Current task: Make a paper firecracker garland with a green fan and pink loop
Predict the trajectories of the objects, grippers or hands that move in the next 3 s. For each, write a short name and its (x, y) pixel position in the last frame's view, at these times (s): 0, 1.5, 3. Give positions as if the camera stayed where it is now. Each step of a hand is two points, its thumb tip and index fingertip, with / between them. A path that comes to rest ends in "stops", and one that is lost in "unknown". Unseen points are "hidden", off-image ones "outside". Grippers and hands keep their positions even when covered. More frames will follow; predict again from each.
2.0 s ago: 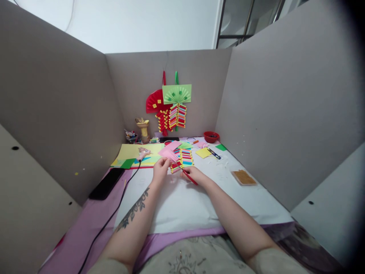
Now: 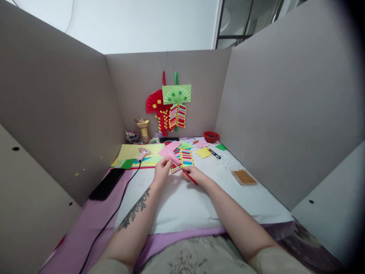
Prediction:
red-handled scissors: (187, 175) (188, 176) (194, 163)
fringed pink paper strip: (172, 158) (170, 156) (183, 169)
left hand: (172, 161)/(172, 165) (166, 158)/(168, 161) (181, 173)/(182, 176)
right hand: (181, 175)/(182, 178) (180, 176)/(184, 179) (186, 167)/(189, 165)

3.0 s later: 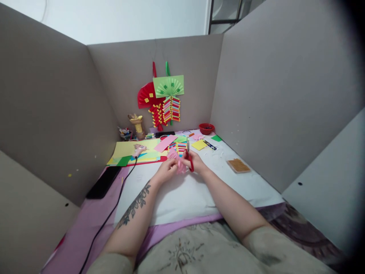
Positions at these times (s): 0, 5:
fringed pink paper strip: (179, 162) (162, 152)
left hand: (177, 167)/(178, 169) (166, 156)/(165, 153)

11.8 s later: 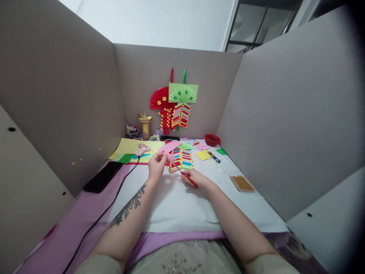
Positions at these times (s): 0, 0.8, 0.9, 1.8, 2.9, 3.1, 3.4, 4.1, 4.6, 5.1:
left hand: (167, 155)/(165, 156) (166, 155)/(168, 157) (166, 155)/(168, 158) (166, 157)/(169, 160) (168, 157)/(170, 161) (168, 157)/(169, 161) stops

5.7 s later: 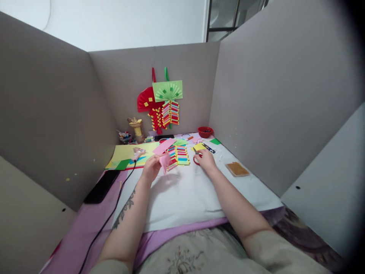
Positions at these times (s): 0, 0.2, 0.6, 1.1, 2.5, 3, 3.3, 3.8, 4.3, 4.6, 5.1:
fringed pink paper strip: (165, 161) (165, 169) (164, 170) (175, 162) (173, 162) (166, 164) (176, 162) (173, 166) (168, 162) stops
left hand: (160, 158)/(158, 162) (156, 158)/(154, 164) (147, 152)/(154, 155) (175, 164)/(176, 165) (173, 162)/(171, 160) (153, 151)/(155, 153) (161, 154)/(168, 158) (170, 159)/(176, 161) (171, 163)/(170, 160) stops
right hand: (194, 155)/(195, 153) (184, 155)/(178, 151) (171, 173)/(170, 170) (178, 158)/(179, 155) (177, 159)/(174, 160) (173, 167)/(171, 161) (180, 158)/(180, 151) (175, 162)/(172, 155) (178, 167)/(174, 167) (176, 166)/(174, 167) (176, 165)/(175, 164)

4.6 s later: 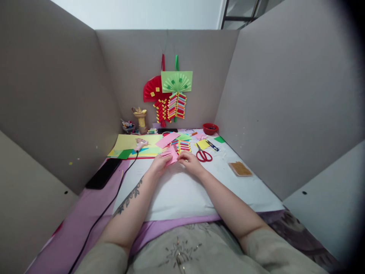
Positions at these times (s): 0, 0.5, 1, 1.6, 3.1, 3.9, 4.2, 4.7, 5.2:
fringed pink paper strip: (171, 156) (172, 156) (171, 154) (171, 154) (176, 160) (176, 163) stops
left hand: (174, 156)/(174, 152) (176, 156)/(175, 153) (178, 159)/(176, 154) (177, 158)/(175, 156) (175, 157)/(175, 159) stops

